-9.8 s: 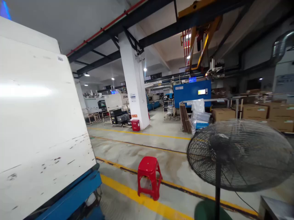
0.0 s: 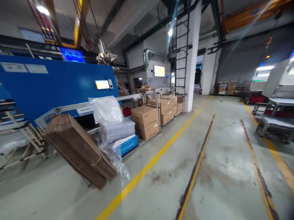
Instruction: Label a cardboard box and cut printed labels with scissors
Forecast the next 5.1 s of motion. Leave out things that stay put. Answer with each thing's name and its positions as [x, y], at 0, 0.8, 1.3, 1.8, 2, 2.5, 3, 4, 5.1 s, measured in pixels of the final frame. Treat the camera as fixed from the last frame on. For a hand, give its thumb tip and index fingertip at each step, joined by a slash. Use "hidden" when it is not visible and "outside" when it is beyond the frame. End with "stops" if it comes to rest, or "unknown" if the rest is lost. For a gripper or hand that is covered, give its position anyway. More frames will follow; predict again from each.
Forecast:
white printed label: hidden [159, 121] [160, 111] [157, 107] [155, 107] [155, 110] [156, 116] [155, 113] [155, 112]
small round black sticker: hidden [157, 119] [157, 109] [152, 106] [151, 108] [151, 111] [151, 116] [152, 111] [152, 110]

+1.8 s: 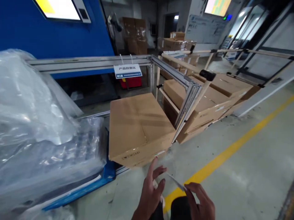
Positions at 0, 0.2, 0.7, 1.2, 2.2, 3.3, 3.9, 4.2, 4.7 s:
white printed label: [175, 181] [170, 161] [167, 152] [165, 154] [167, 147] [167, 144] stops
small round black sticker: [156, 158] [152, 151] [150, 157] [150, 158] [155, 149] [156, 145] stops
left hand: [164, 181]/[154, 163] [162, 160]/[151, 153] [162, 158]/[150, 158] [160, 158]/[149, 161] [163, 149]/[155, 151] [162, 145]/[156, 148] stops
right hand: [188, 193]/[186, 192] [182, 162]/[180, 164] [172, 148]/[171, 148] [169, 149]/[169, 149] [171, 143]/[170, 141] [170, 140]/[169, 139] stops

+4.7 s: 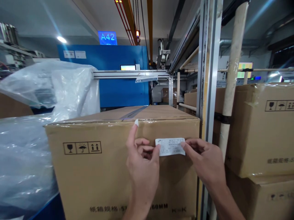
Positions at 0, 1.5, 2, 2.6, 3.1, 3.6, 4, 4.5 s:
small round black sticker: [136, 123] [124, 136] [141, 133] [137, 136] [138, 134] [142, 132] [123, 143] [111, 154]
left hand: [157, 144]/[134, 126] [155, 152]/[121, 139] [170, 151]/[137, 136] [169, 146]/[133, 140] [168, 145]/[135, 137] [175, 145]/[140, 134] [157, 154]/[119, 147] [145, 160]/[111, 153]
right hand: [182, 143]/[183, 145] [182, 142]/[182, 145] [183, 143]/[183, 145] [183, 143]/[183, 144] [184, 145]/[184, 145] [193, 147]/[192, 146] [175, 160]/[167, 156] [213, 146]/[202, 134]

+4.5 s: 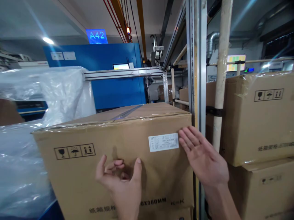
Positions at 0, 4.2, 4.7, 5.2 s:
small round black sticker: [104, 156] hidden [168, 214] [185, 158]
right hand: [205, 140]/[194, 129] [187, 181]/[183, 164] [173, 219]/[170, 217] [186, 162]/[185, 165]

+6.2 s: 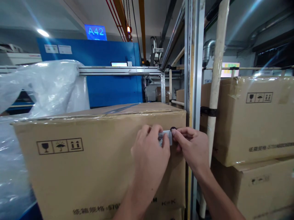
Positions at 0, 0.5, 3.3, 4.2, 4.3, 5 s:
green oval RoHS sticker: hidden hidden [146, 213] [136, 145] [137, 144] [137, 139]
left hand: [163, 135]/[162, 137] [164, 134]/[163, 136] [127, 217]/[130, 209] [130, 148]/[132, 151] [130, 145]/[133, 149] [133, 140]/[134, 146]
right hand: [173, 130]/[173, 136] [172, 129]/[173, 136] [151, 201]/[151, 205] [146, 145]/[147, 144] [144, 143]/[144, 145] [144, 140]/[143, 143]

